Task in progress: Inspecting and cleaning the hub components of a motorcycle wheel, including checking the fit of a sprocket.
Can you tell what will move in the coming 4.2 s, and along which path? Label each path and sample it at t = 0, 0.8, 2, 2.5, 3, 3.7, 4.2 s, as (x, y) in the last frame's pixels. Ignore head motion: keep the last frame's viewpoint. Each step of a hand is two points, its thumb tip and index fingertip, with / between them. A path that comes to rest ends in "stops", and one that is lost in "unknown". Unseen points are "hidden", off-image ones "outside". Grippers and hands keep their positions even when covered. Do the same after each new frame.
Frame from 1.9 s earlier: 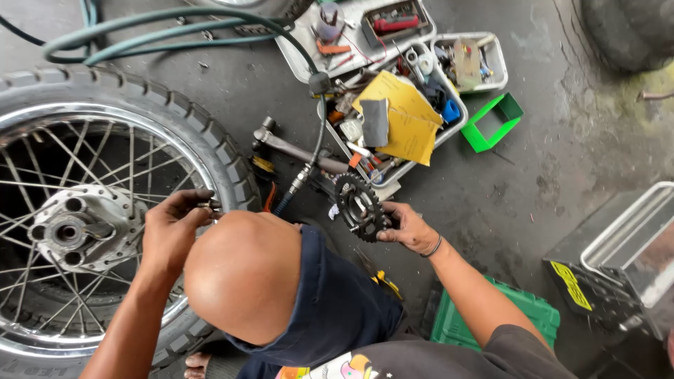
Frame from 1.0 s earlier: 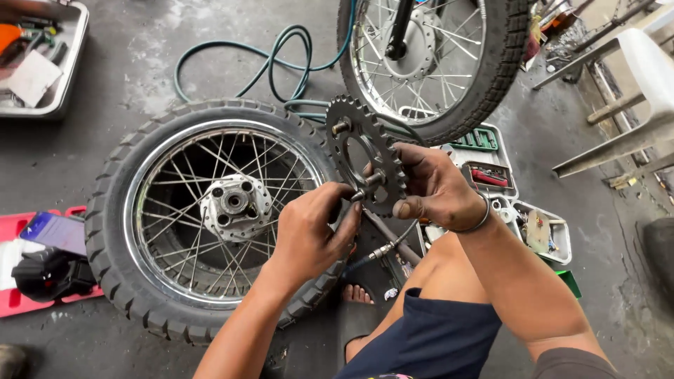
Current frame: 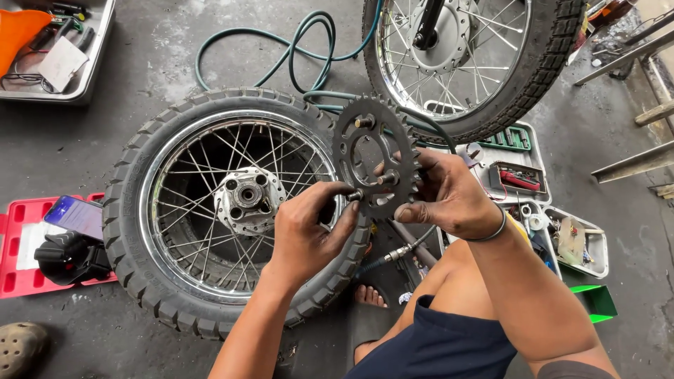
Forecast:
black toothed sprocket: (375, 157) (389, 161) (373, 186) (372, 188) (370, 190) (359, 187) (359, 189)
metal sprocket stud bolt: hidden (233, 176) (310, 210) (314, 209) (315, 199) (362, 217) (361, 219)
left hand: (355, 201)/(353, 189) (231, 187)/(238, 173) (313, 219)/(300, 197) (317, 219)/(305, 181) (316, 208)/(308, 185) (363, 227)/(362, 210) (359, 232)/(359, 207)
right hand: (393, 216)/(385, 168) (404, 217)/(398, 175) (390, 245)/(379, 203) (382, 248)/(380, 212) (379, 252)/(376, 211) (380, 266)/(364, 206) (376, 266)/(361, 200)

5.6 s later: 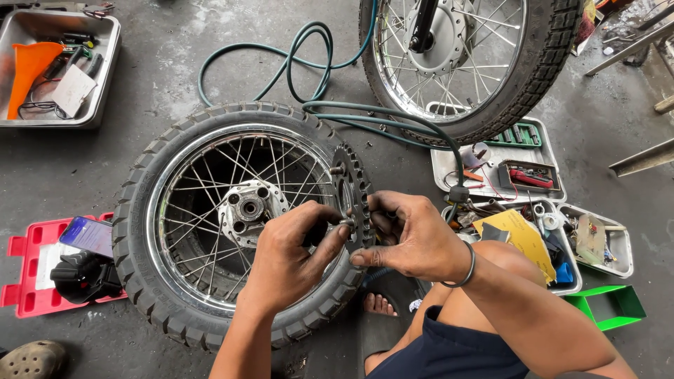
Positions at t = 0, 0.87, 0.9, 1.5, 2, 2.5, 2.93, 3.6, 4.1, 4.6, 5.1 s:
black toothed sprocket: (351, 202) (352, 201) (352, 201) (348, 205) (362, 189) (357, 196) (358, 194) (354, 195) (353, 199) (352, 203) (350, 208)
left hand: (343, 232)/(339, 222) (349, 239)/(350, 215) (347, 237)/(351, 215) (329, 216)/(329, 208) (344, 280)/(342, 243) (350, 229)/(353, 212) (350, 225)/(351, 209) (354, 231)/(354, 215) (356, 230)/(355, 218) (355, 240)/(352, 217) (350, 234)/(352, 234)
right hand: (357, 264)/(357, 226) (356, 265)/(356, 225) (356, 265)/(355, 225) (346, 264)/(356, 229) (355, 250)/(373, 220) (354, 259)/(372, 226) (355, 257)/(373, 224) (352, 260)/(369, 226) (352, 261)/(367, 231) (376, 268)/(360, 222) (375, 274)/(356, 220)

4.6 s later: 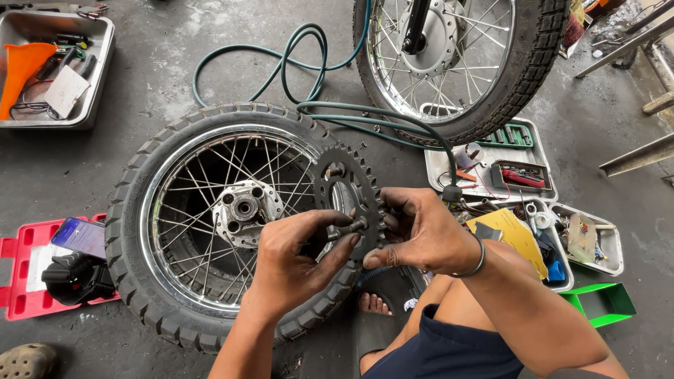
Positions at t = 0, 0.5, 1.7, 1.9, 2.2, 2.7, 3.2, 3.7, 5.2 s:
black toothed sprocket: (349, 204) (347, 210) (512, 171) (529, 239) (475, 348) (448, 333) (420, 317) (417, 326) (417, 326)
metal sprocket stud bolt: (339, 231) (339, 232) hidden hidden hidden hidden hidden hidden (316, 242)
left hand: (353, 240)/(349, 217) (347, 234)/(349, 234) (286, 215)/(283, 210) (276, 218)/(266, 214) (286, 217)/(273, 212) (291, 230)/(287, 221) (296, 231)/(288, 224) (294, 235)/(288, 229) (320, 254)/(324, 232)
right hand: (373, 268)/(357, 222) (372, 274)/(353, 220) (531, 243)/(545, 180) (530, 299)/(528, 257) (461, 363)/(474, 360) (414, 342)/(437, 342) (392, 339)/(411, 322) (447, 352)/(454, 347) (447, 293)/(450, 289)

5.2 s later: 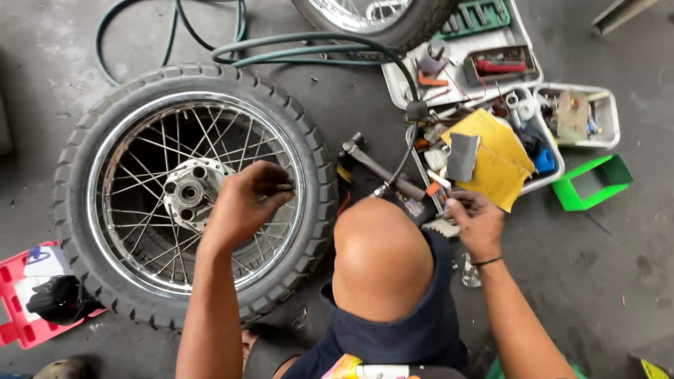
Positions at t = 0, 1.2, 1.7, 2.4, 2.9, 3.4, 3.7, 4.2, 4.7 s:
metal sprocket stud bolt: (283, 187) hidden hidden hidden hidden hidden (239, 173) (256, 174) (266, 172)
left hand: (290, 199)/(289, 174) (316, 206)/(312, 197) (284, 197)/(279, 195) (171, 207)/(169, 203) (217, 205)/(213, 170) (190, 210)/(187, 202) (156, 249)/(146, 239) (149, 244)/(132, 241) (155, 239)/(133, 235)
right hand: (448, 203)/(452, 197) (448, 242)/(449, 240) (442, 289)/(449, 288) (401, 198)/(406, 195) (383, 170)/(393, 157) (263, 169)/(222, 174) (257, 172)/(257, 169) (253, 174)/(261, 174) (266, 162)/(266, 165)

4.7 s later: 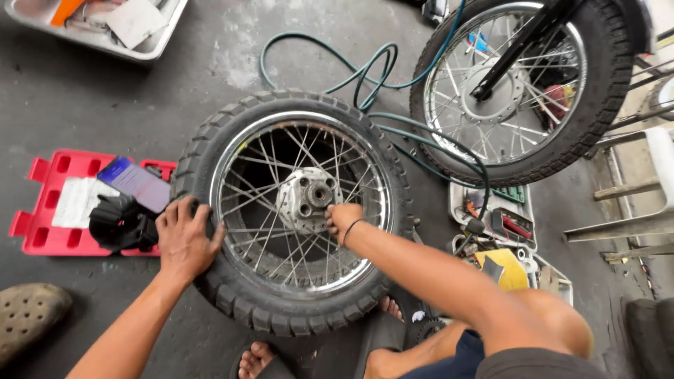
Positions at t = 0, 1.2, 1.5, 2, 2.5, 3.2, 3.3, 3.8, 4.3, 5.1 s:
metal sprocket stud bolt: (327, 214) (330, 213) (328, 219) (324, 203) (326, 213) (316, 206) (314, 205) (322, 205) (325, 206) (357, 211)
left hand: (222, 224)/(207, 211) (223, 227)/(207, 210) (221, 233)/(207, 215) (217, 270)/(158, 275) (242, 281)/(192, 292) (222, 233)/(168, 226) (225, 231)/(171, 225) (226, 229)/(172, 221) (225, 233)/(173, 225) (212, 230)/(170, 191)
right hand: (332, 206)/(331, 209) (343, 218)/(338, 217) (328, 220)/(328, 224) (326, 204)/(331, 213) (328, 217)/(333, 223) (322, 210)/(329, 214) (312, 207)/(321, 218) (332, 209)/(334, 215) (326, 211)/(325, 215) (362, 205)/(358, 220)

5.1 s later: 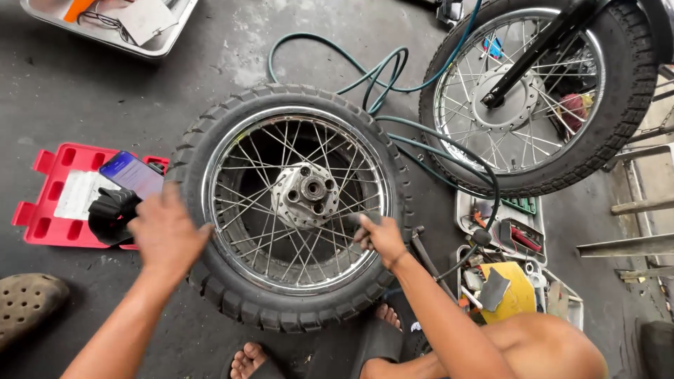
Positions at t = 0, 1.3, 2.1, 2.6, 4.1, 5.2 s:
metal sprocket stud bolt: (358, 219) (374, 226) (333, 207) hidden hidden hidden
left hand: (209, 228)/(169, 185) (358, 226)/(326, 210) (281, 227)/(275, 219) (282, 234)/(276, 227) (282, 230)/(274, 220) (279, 227)/(271, 221)
right hand: (363, 213)/(358, 227) (371, 228)/(371, 225) (335, 213)/(336, 206) (333, 221)/(334, 213) (329, 217)/(337, 209) (332, 214)/(335, 209)

